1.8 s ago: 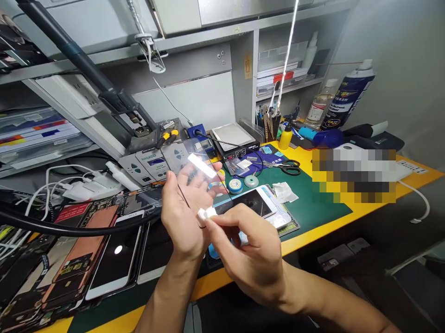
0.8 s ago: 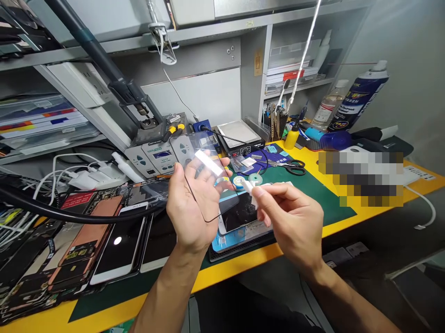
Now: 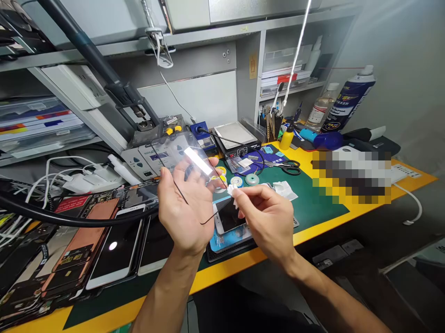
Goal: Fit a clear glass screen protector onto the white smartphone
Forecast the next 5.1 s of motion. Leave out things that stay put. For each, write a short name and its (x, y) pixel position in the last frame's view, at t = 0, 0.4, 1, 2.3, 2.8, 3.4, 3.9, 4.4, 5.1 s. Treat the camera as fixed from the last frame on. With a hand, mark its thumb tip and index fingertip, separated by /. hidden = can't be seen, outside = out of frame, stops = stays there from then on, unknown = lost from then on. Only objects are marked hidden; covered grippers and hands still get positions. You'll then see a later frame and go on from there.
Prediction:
black-edged glass screen protector: (193, 177) (196, 178) (199, 180) (229, 182) (229, 184) (231, 187) (232, 186) stops
small white cleaning wipe: (232, 189) (238, 186) (225, 198) (241, 174) (246, 137) (234, 198) (244, 155) (227, 187) (243, 132)
left hand: (162, 165)/(199, 156) (170, 164)/(203, 158) (175, 164)/(204, 159) (216, 167)/(238, 164) (218, 166)/(240, 165) (219, 166)/(238, 160) (221, 166)/(240, 161) stops
right hand: (235, 192)/(236, 196) (245, 191)/(245, 196) (231, 205)/(230, 207) (250, 175)/(250, 178) (251, 138)/(255, 143) (244, 203)/(245, 204) (244, 152)/(246, 156) (237, 185)/(240, 188) (248, 130)/(252, 137)

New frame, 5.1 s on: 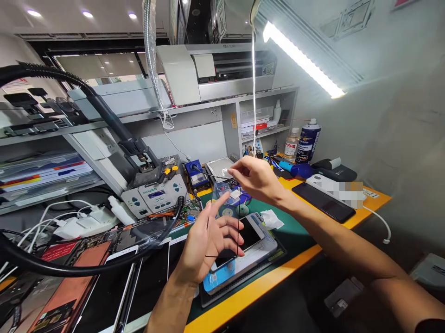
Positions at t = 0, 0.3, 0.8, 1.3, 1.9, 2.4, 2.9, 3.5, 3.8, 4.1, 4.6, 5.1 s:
black-edged glass screen protector: (223, 219) (223, 219) (223, 221) (222, 217) (218, 216) (215, 214) (207, 209) (207, 209) (206, 208) (204, 206) (210, 194) (208, 190)
small white cleaning wipe: (227, 173) (217, 219) (212, 193) (233, 170) (227, 184) (209, 208) (224, 228) (249, 261) (241, 233) (263, 184) (286, 181) (286, 181)
left hand: (213, 202)/(228, 194) (209, 202)/(232, 197) (206, 201)/(235, 200) (202, 199)/(231, 195) (204, 201)/(227, 196) (201, 201)/(224, 200) (191, 200)/(212, 189) (187, 199)/(211, 185) (187, 199)/(211, 186) (185, 199)/(208, 189) (179, 187)/(204, 175) (170, 191)/(198, 167)
right hand: (230, 171)/(234, 176) (224, 214)/(227, 216) (216, 192)/(219, 194) (233, 167)/(237, 171) (224, 180)/(231, 185) (209, 207)/(212, 210) (214, 250)/(217, 259) (246, 268)/(254, 264) (239, 239)/(246, 238) (263, 186)/(266, 187) (232, 191)/(219, 220) (231, 181)/(204, 203)

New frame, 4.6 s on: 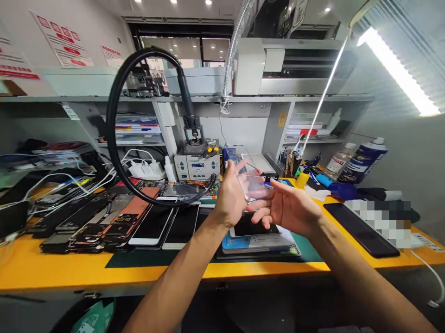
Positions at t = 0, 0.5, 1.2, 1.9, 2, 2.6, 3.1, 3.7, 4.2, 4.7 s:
black-edged glass screen protector: (248, 176) (252, 171) (265, 156) (273, 153) (274, 153) (266, 158) (275, 156) (267, 170) (258, 169) (257, 168)
clear plastic backing film: (185, 191) (185, 191) (178, 198) (234, 187) (238, 185) (231, 167) (210, 169) (201, 174) (207, 175) (210, 169)
left hand: (227, 163)/(246, 160) (225, 162)/(249, 150) (189, 194)/(190, 191) (259, 197)/(258, 190) (265, 197)/(264, 191) (243, 160)/(248, 156) (209, 141)/(228, 145) (182, 147)/(207, 146) (201, 153)/(214, 158) (201, 152)/(209, 168)
right hand: (269, 180)/(250, 199) (273, 169)/(246, 180) (284, 158)/(262, 164) (288, 163)/(270, 164) (287, 164)/(271, 164) (282, 184)/(271, 165) (286, 183)/(274, 167) (277, 191)/(268, 173) (266, 192)/(263, 175) (266, 192)/(262, 176)

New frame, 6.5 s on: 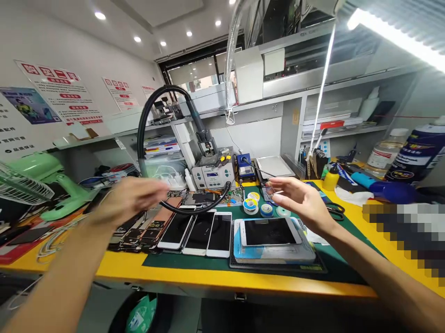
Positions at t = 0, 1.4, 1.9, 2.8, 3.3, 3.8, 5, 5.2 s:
black-edged glass screen protector: (270, 181) (250, 187) (250, 187) (251, 186) (250, 187) (250, 187) (257, 194) (274, 204)
clear plastic backing film: (164, 175) (246, 187) (246, 187) (246, 187) (247, 187) (247, 188) (257, 195) (274, 206)
left hand: (154, 173)/(158, 171) (241, 187)/(244, 183) (238, 189)/(243, 183) (235, 192)/(245, 185) (235, 192)/(246, 186) (234, 191)/(245, 187) (249, 183)/(252, 189) (269, 186)/(268, 197)
right hand: (272, 199)/(269, 186) (263, 207)/(262, 190) (265, 206)/(262, 190) (265, 206)/(263, 190) (266, 205)/(263, 191) (265, 206)/(263, 193) (275, 187)/(270, 185) (280, 182)/(272, 186)

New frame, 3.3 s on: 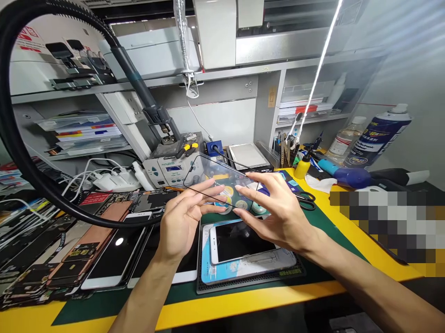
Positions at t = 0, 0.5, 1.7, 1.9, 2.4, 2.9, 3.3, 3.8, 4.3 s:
black-edged glass screen protector: (221, 185) (221, 186) (231, 194) (253, 209) (272, 201) (284, 197) (287, 194) (278, 208) (258, 196)
clear plastic backing film: (217, 186) (217, 187) (231, 197) (253, 211) (272, 204) (284, 201) (287, 197) (278, 210) (258, 199)
left hand: (201, 194)/(215, 184) (199, 194)/(215, 185) (220, 181)/(224, 188) (247, 185)/(246, 199) (281, 188)/(271, 203) (283, 221)/(268, 243) (286, 237)/(271, 252) (273, 189)/(265, 203) (256, 178)/(252, 188)
right hand: (242, 207)/(239, 189) (241, 208)/(238, 191) (255, 185)/(247, 180) (262, 179)/(250, 182) (275, 170)/(269, 179) (283, 162)/(275, 165) (286, 159)/(276, 159) (271, 169)/(265, 176) (263, 178)/(262, 192)

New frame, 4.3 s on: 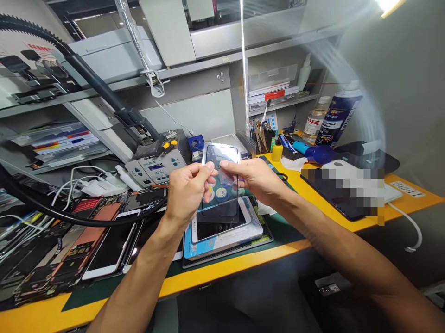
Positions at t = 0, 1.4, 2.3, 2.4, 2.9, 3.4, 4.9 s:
black-edged glass screen protector: (220, 180) (212, 162) (208, 185) (208, 190) (201, 207) (204, 219) (208, 230)
clear plastic backing film: (220, 183) (212, 164) (208, 187) (208, 192) (201, 210) (204, 221) (208, 232)
left hand: (216, 165)/(216, 175) (213, 172)/(212, 180) (206, 204)/(208, 218) (206, 209)/(208, 224) (199, 236)/(204, 249) (200, 249)/(205, 264) (205, 260)/(205, 267)
right hand: (221, 164)/(225, 177) (213, 181)/(210, 184) (206, 191)/(213, 178) (205, 185)/(215, 183) (211, 178)/(216, 186) (209, 185)/(211, 191) (208, 190)/(212, 195)

